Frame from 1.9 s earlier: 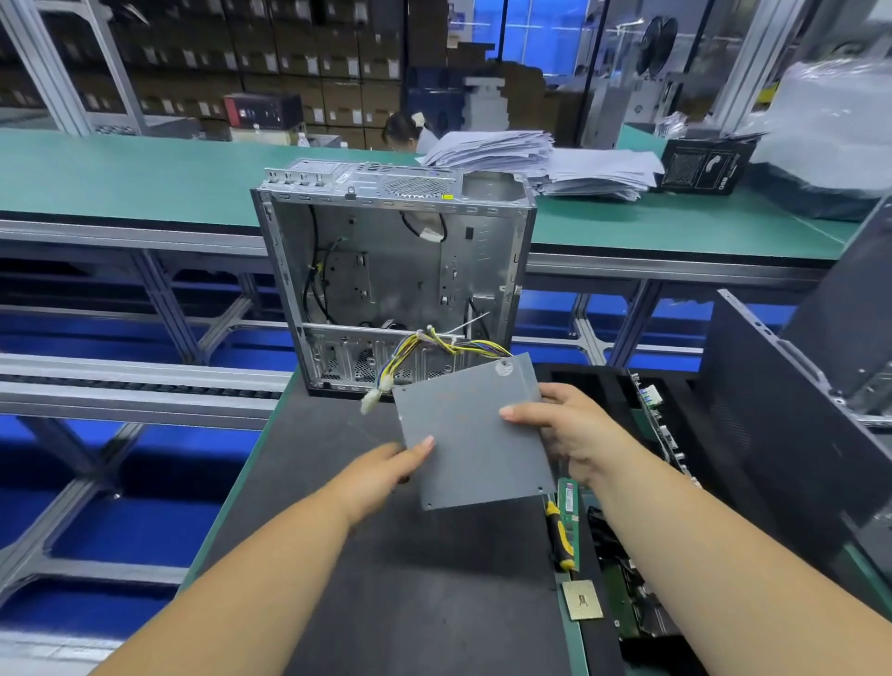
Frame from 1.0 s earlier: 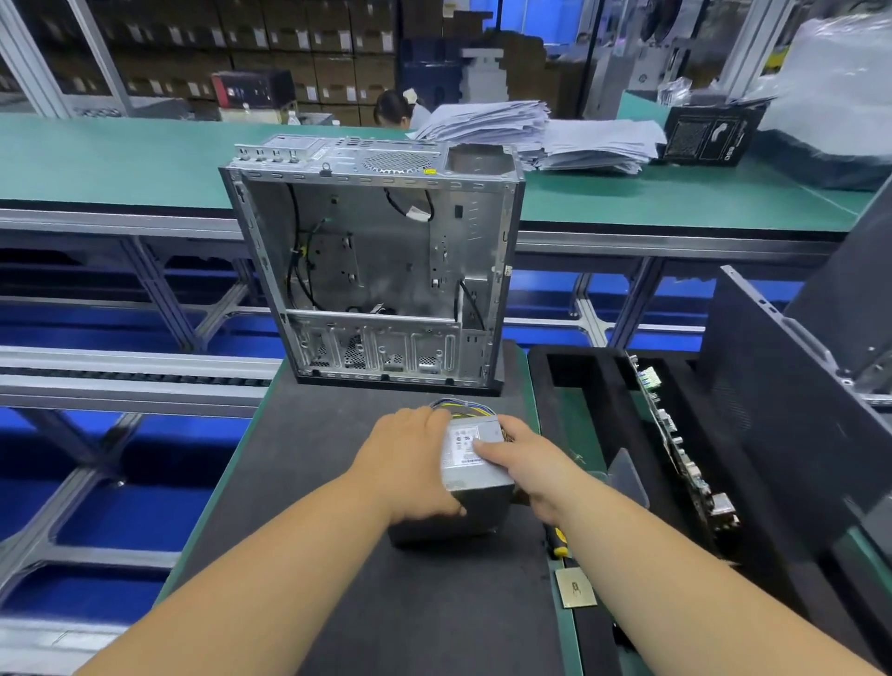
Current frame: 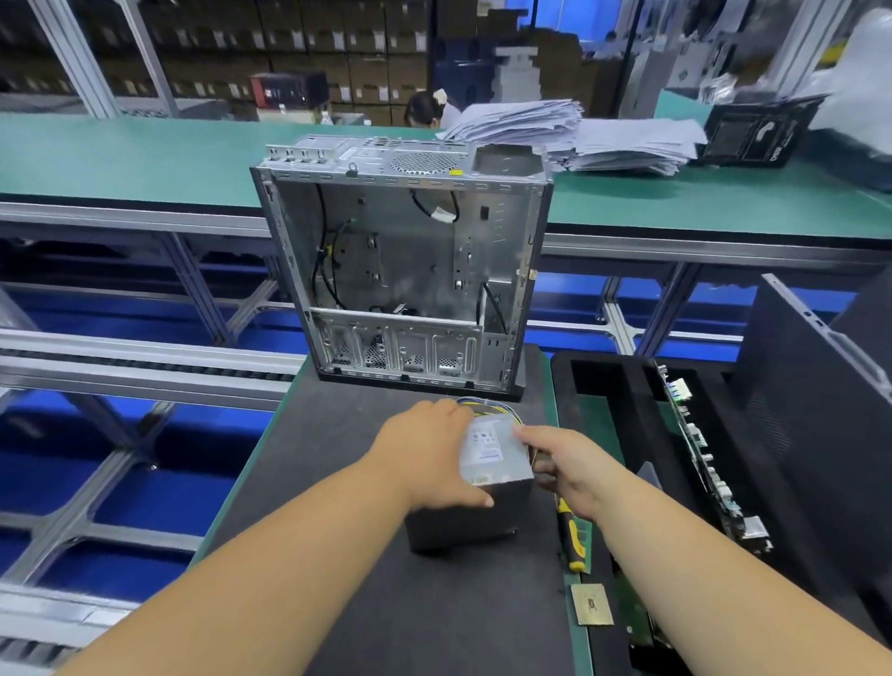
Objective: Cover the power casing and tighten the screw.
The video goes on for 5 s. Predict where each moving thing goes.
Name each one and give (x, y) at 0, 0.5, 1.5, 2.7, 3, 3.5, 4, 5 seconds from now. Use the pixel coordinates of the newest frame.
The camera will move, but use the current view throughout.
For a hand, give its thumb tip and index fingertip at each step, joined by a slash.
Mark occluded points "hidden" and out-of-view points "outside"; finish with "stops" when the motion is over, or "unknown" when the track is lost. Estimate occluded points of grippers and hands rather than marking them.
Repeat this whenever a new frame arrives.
gray power supply with cables: (471, 488) (458, 485) (444, 502) stops
yellow and black screwdriver: (567, 524) (567, 524) (563, 526) (339, 428) (340, 414) (293, 367) (419, 388) (441, 366)
small black screw: hidden hidden hidden hidden hidden (334, 406) (368, 408) (408, 418)
left hand: (493, 497)/(471, 416) (427, 449)/(417, 472) (409, 466)/(389, 508) (336, 497)/(331, 488) (337, 478)/(333, 481) (331, 407)/(334, 404) (367, 411)/(370, 411) (403, 422)/(407, 418)
right hand: (509, 435)/(500, 442) (450, 364)/(445, 375) (553, 514)/(578, 507) (403, 424)/(413, 423) (407, 407)/(409, 410) (393, 352)/(394, 359) (449, 365)/(445, 364) (465, 355)/(462, 361)

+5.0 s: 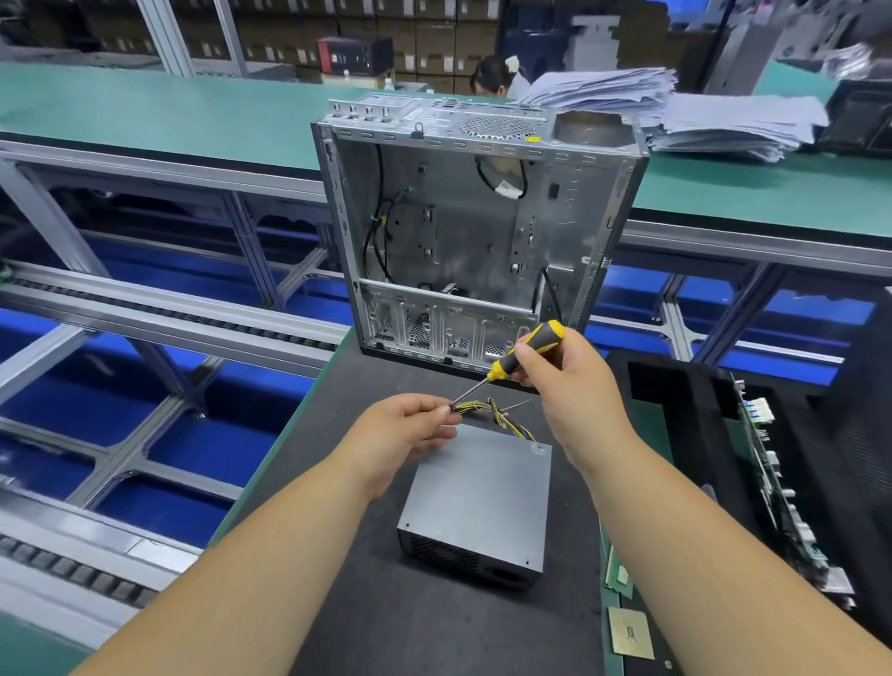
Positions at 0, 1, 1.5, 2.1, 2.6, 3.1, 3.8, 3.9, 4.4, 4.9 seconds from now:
yellow and black screwdriver: (510, 361) (460, 365) (447, 373) (448, 378) (441, 378) (451, 380) (447, 379) (445, 375) (443, 392) (445, 372)
small black screw: (452, 406) (447, 421) stops
left hand: (445, 409)/(450, 406) (458, 422)/(448, 418) stops
right hand: (522, 346)/(518, 353) (451, 364)/(453, 342) (440, 339)/(440, 334) (436, 343)/(465, 344) (415, 340)/(439, 336) (427, 335)/(453, 339) (431, 327)/(464, 345) (441, 339)/(439, 334) (438, 351)/(450, 341) (450, 352)/(439, 349)

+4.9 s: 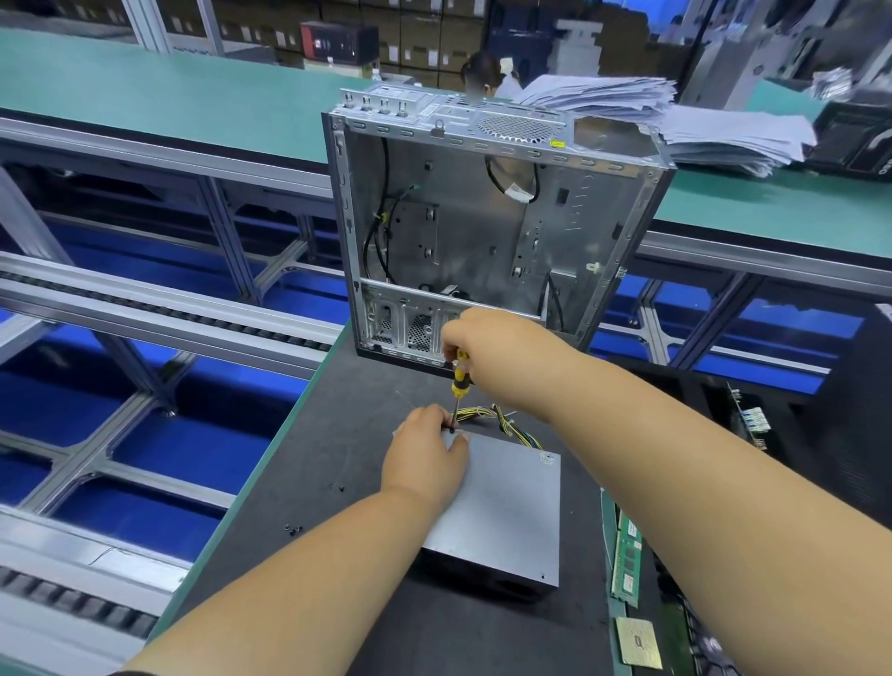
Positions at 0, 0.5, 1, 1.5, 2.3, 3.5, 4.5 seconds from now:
right hand: (466, 360)/(454, 357) (454, 346)/(437, 340) (456, 359)/(438, 328) (461, 368)/(449, 350) (449, 349)/(480, 356) (453, 353)/(469, 355) (448, 360)/(455, 353)

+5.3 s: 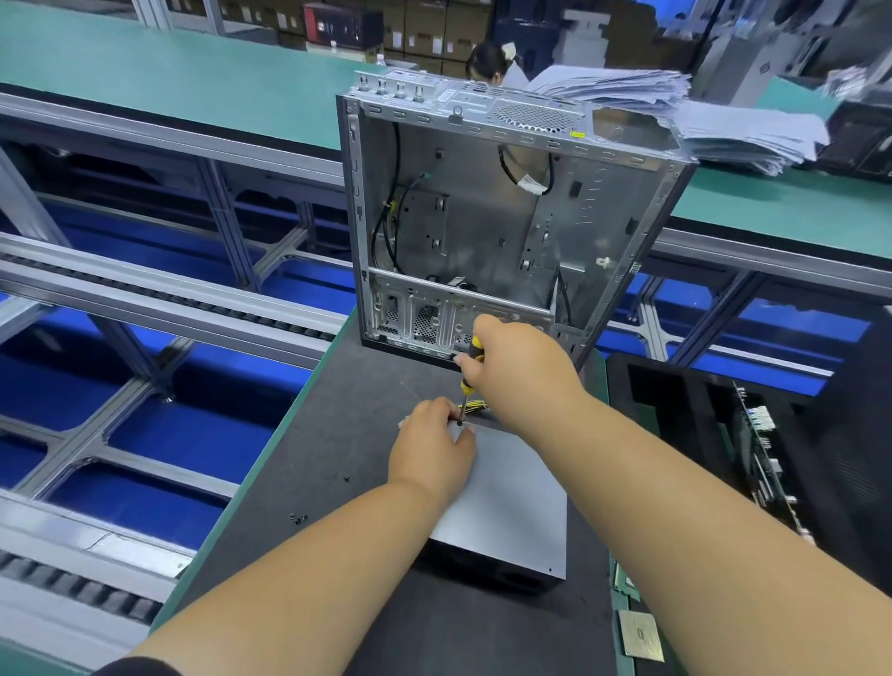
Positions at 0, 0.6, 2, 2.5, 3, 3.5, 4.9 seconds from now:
yellow and black screwdriver: (470, 376) (452, 364) (521, 383) (558, 397) (627, 386) (617, 404) (600, 398)
small black screw: hidden hidden (431, 415) (470, 418) (537, 406) (558, 442) (556, 443)
left hand: (467, 423)/(460, 425) (314, 453)/(323, 449) (421, 418)/(436, 429) (464, 418)/(478, 431) (517, 406)/(539, 418) (566, 468)/(559, 446) (551, 449)/(556, 445)
right hand: (461, 350)/(486, 351) (454, 338)/(466, 348) (542, 356)/(543, 368) (567, 378)/(575, 383) (640, 375)/(650, 376) (620, 391)/(631, 390) (598, 384)/(605, 379)

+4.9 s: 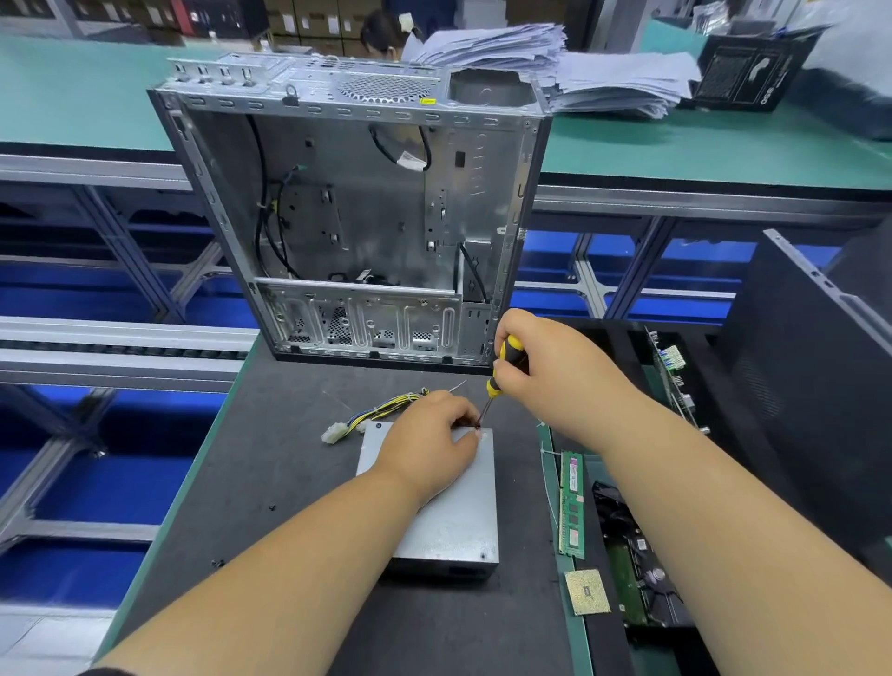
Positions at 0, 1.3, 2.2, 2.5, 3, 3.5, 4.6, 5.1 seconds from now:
right hand: (496, 362)/(502, 355) (479, 340)/(511, 351) (476, 342)/(518, 360) (474, 355)/(454, 324) (478, 358)/(467, 334) (479, 342)/(491, 340) (481, 345)/(498, 355) (483, 358)/(479, 340)

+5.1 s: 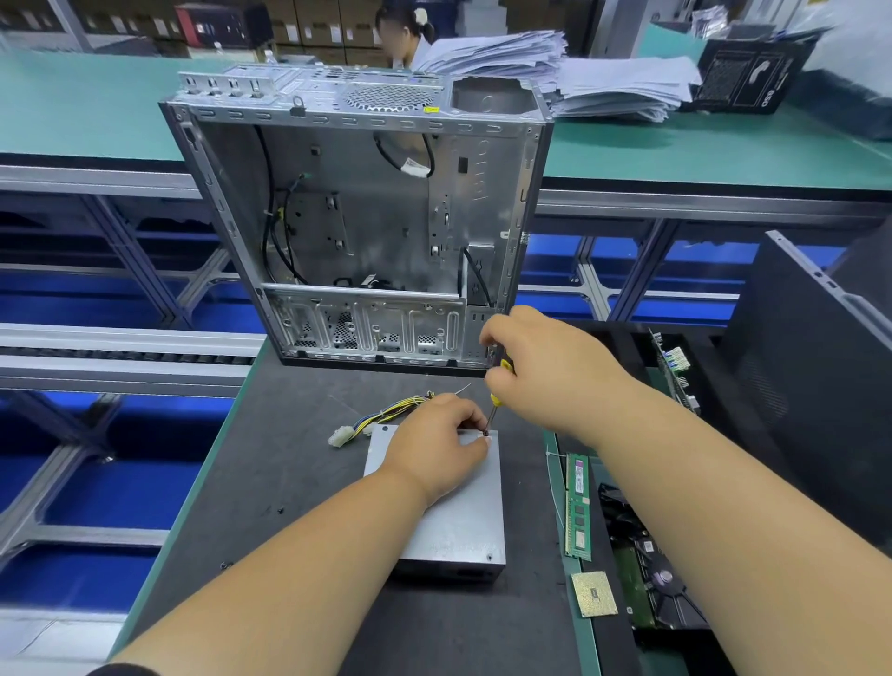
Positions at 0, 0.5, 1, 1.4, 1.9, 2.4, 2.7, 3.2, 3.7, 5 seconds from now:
yellow and black screwdriver: (499, 386) (501, 385) (503, 383) (500, 385) (502, 385) (498, 384) (498, 385) (497, 386) (481, 364) (232, 459)
left hand: (485, 439)/(484, 433) (485, 438)/(486, 434) (486, 438)/(486, 434) (485, 438)/(486, 433) (486, 438)/(486, 434) (486, 438)/(486, 432) (486, 438)/(487, 433) (486, 439)/(486, 433) (397, 454)/(410, 426) (221, 551)/(221, 559)
right hand: (489, 360)/(483, 342) (495, 361)/(488, 341) (495, 361)/(486, 334) (490, 356)/(488, 348) (492, 359)/(484, 340) (485, 362)/(492, 352) (481, 355)/(519, 356) (488, 368)/(510, 366) (488, 345)/(498, 354) (258, 436)/(249, 438)

